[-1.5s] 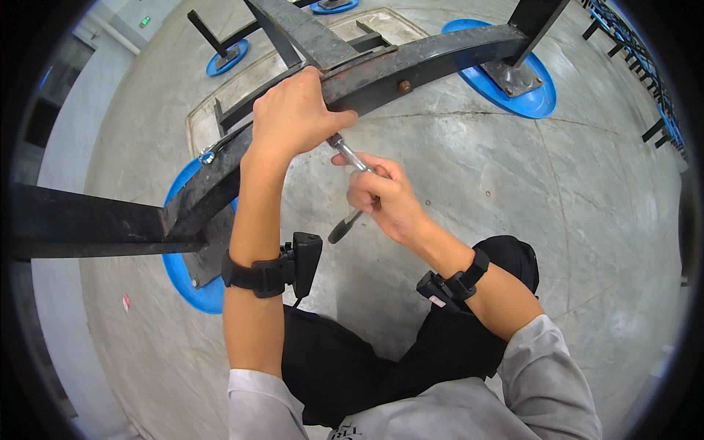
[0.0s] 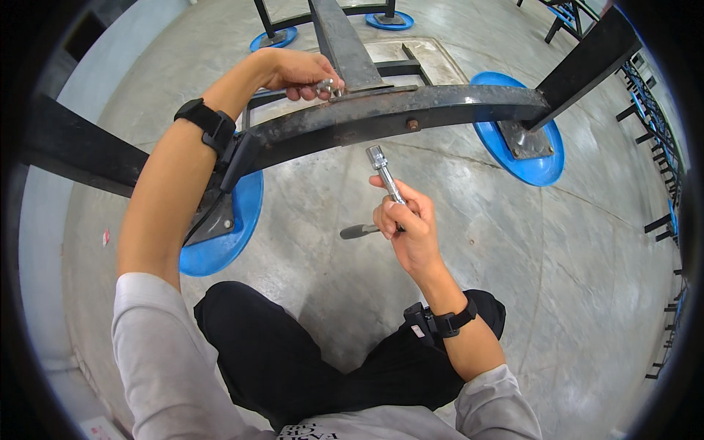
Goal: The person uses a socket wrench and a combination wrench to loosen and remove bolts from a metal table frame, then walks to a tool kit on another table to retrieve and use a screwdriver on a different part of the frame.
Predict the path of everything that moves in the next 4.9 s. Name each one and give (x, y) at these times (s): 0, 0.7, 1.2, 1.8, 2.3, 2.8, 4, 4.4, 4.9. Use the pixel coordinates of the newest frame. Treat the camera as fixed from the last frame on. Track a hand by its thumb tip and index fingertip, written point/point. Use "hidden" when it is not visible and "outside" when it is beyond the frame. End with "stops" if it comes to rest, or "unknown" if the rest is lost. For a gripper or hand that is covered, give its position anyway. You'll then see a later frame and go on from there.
ratchet socket wrench with black grip: (393, 198) (401, 246) (400, 273) (447, 280) (448, 294) (436, 300) (541, 224) (512, 195) (554, 190)
silver combination wrench: hidden (305, 235) (305, 235) (305, 235) (305, 235) (304, 265) (475, 209) (465, 204) (526, 113)
long steel bolt: (328, 87) (333, 314) (339, 278) (334, 284) (334, 284) hidden hidden hidden hidden
small metal nut: hidden (341, 230) (341, 230) (341, 230) (344, 251) (347, 271) hidden hidden hidden
left hand: (341, 88)/(331, 96) (332, 302)/(324, 294) (334, 278)/(329, 279) (337, 230)/(334, 216) (345, 231)/(341, 220) (338, 288)/(338, 278) (477, 217)/(487, 210) (482, 220)/(483, 224) (527, 140)/(537, 146)
right hand: (386, 205)/(369, 182) (393, 249)/(389, 255) (398, 280)/(409, 282) (436, 289)/(435, 283) (438, 301)/(436, 296) (430, 307)/(427, 302) (530, 230)/(525, 211) (496, 209)/(499, 205) (525, 206)/(531, 188)

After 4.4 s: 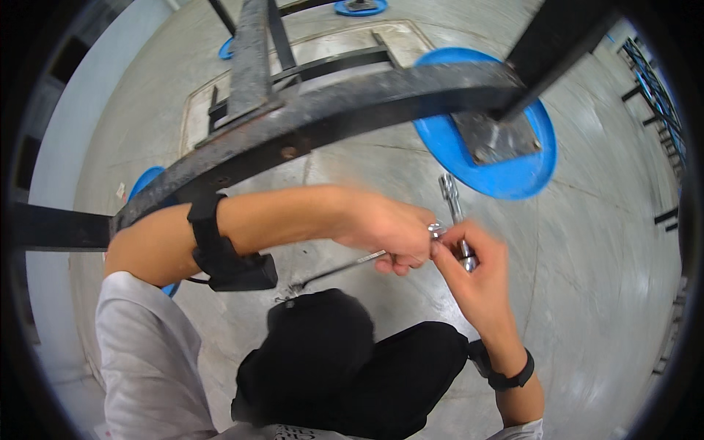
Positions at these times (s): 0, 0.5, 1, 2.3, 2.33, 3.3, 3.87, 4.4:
ratchet socket wrench with black grip: (460, 229) (500, 250) (486, 238) (385, 224) (385, 219) (388, 229) (385, 233) (383, 228)
silver combination wrench: (365, 260) (272, 193) (218, 7) (313, 15) (310, 14) (327, 64) (330, 74) (338, 87)
left hand: (409, 267)/(418, 267) (433, 176)/(469, 176) (307, 53)/(341, 2) (328, 68)/(321, 70) (329, 67)/(323, 68) (350, 104)/(362, 120) (351, 110)/(359, 127) (349, 127)/(365, 142)
right hand: (432, 251)/(438, 243) (438, 279)/(462, 243) (425, 282)/(429, 228) (380, 247)/(364, 237) (379, 244)/(363, 234) (388, 256)/(362, 243) (385, 259)/(358, 245) (381, 255)/(347, 230)

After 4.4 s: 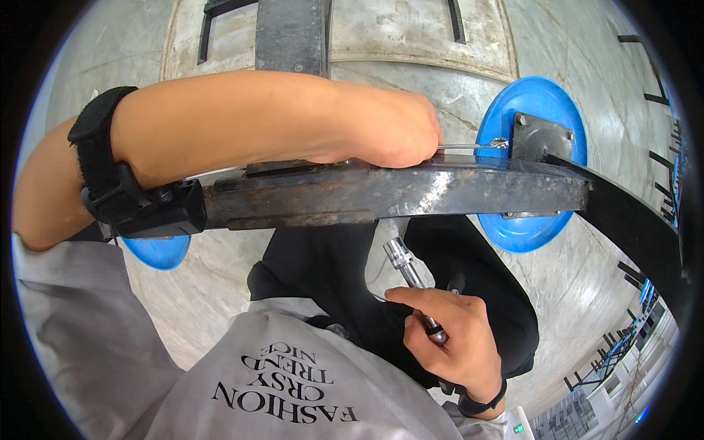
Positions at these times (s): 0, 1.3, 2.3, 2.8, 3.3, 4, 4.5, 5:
ratchet socket wrench with black grip: (424, 305) (423, 304) (397, 288) (390, 288) (377, 275) (357, 257) (365, 255) (370, 244)
silver combination wrench: (443, 146) (420, 142) (460, 149) (567, 225) (455, 174) (464, 164) (344, 200) (353, 163)
left hand: (421, 161)/(425, 166) (550, 199)/(491, 145) (584, 185)/(572, 150) (634, 289)/(533, 241) (547, 260)/(443, 213) (482, 219)/(449, 200) (384, 56)/(325, 178) outside/(381, 113)
right hand: (416, 325)/(395, 295) (413, 320)/(398, 294) (382, 297)/(397, 249) (374, 299)/(393, 249) (361, 283)/(378, 235) (346, 249)/(360, 236) (347, 252)/(371, 206) (353, 241)/(366, 209)

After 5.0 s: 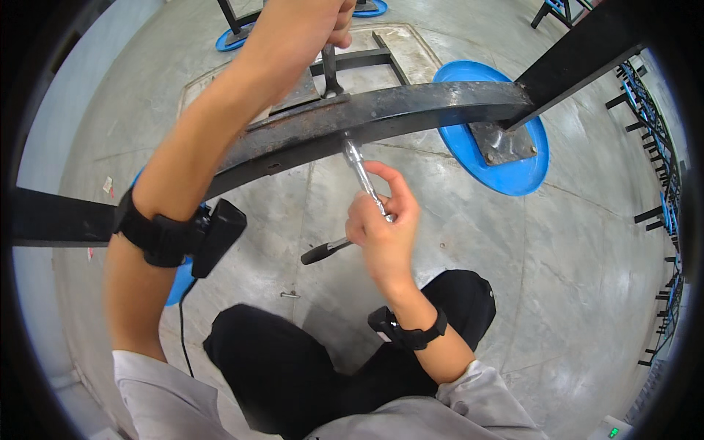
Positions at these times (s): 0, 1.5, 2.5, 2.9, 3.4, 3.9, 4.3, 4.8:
ratchet socket wrench with black grip: (374, 200) (385, 200) (395, 210) (398, 212) (420, 206) (423, 233) (433, 239) (483, 207)
silver combination wrench: (329, 57) (390, 11) (394, 76) (405, 102) (456, 76) (444, 64) (432, 66) (431, 69)
left hand: outside/(329, 10) outside (445, 40)/(428, 55) (449, 81)/(429, 97) (447, 87)/(429, 92) (449, 69)/(420, 87) (452, 72)/(424, 93) (448, 81)/(408, 89)
right hand: (356, 197)/(360, 167) (376, 208)/(370, 184) (381, 218)/(370, 193) (380, 216)/(371, 198) (408, 208)/(402, 194) (416, 239)/(404, 219) (427, 246)/(418, 225) (472, 218)/(464, 199)

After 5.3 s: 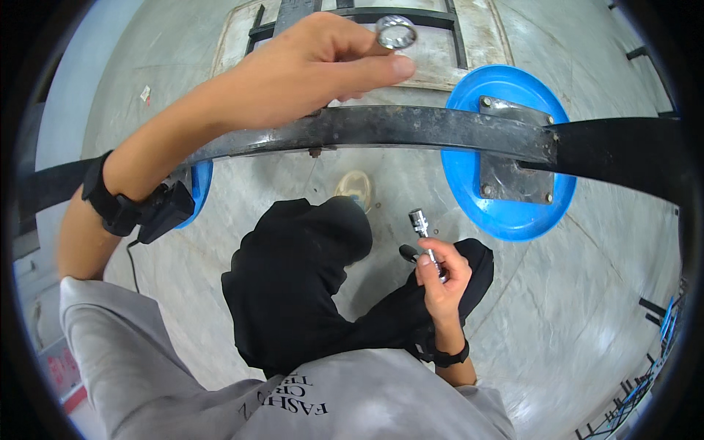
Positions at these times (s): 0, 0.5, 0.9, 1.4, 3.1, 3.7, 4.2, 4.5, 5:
ratchet socket wrench with black grip: (430, 253) (407, 233) (388, 247) (340, 211) (334, 192) (334, 194) (338, 183) (331, 202) (340, 202)
silver combination wrench: (374, 53) (362, 81) (351, 78) (370, 71) (400, 55) (297, 75) (280, 80) (283, 80) (224, 75)
left hand: (416, 74)/(355, 93) (420, 28)/(381, 63) (444, 3)/(390, 33) (485, 1)/(426, 34) (454, 20)/(394, 57) outside/(288, 49) outside/(274, 61) outside/(274, 60) (147, 54)/(162, 77)
right hand: (420, 257)/(419, 242) (394, 240)/(392, 217) (373, 253)/(385, 221) (335, 205)/(337, 200) (322, 188)/(330, 192) (327, 194)/(328, 193) (330, 196)/(327, 187) (324, 211)/(323, 183) (335, 206)/(341, 169)

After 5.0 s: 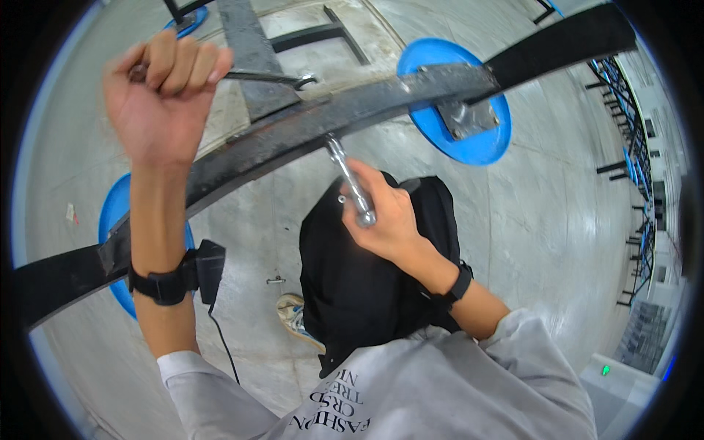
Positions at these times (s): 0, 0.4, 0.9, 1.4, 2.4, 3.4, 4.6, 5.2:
ratchet socket wrench with black grip: (357, 192) (354, 194) (353, 203) (369, 210) (362, 211) (360, 196) (341, 188) (342, 189)
silver combination wrench: (229, 75) (311, 35) (373, 17) (367, 47) (360, 69) (395, 71) hidden (403, 52)
left hand: (134, 52)/(143, 92) outside outside/(410, 0) outside/(411, 24) (410, 23)/(390, 48) (439, 38)/(419, 62) (423, 24)/(407, 44) (430, 39)/(409, 59)
right hand: (350, 202)/(350, 159) (344, 211)/(349, 163) (343, 222)/(340, 171) (354, 234)/(346, 184) (350, 231)/(334, 188) (345, 209)/(344, 178) (329, 190)/(323, 186) (335, 195)/(326, 182)

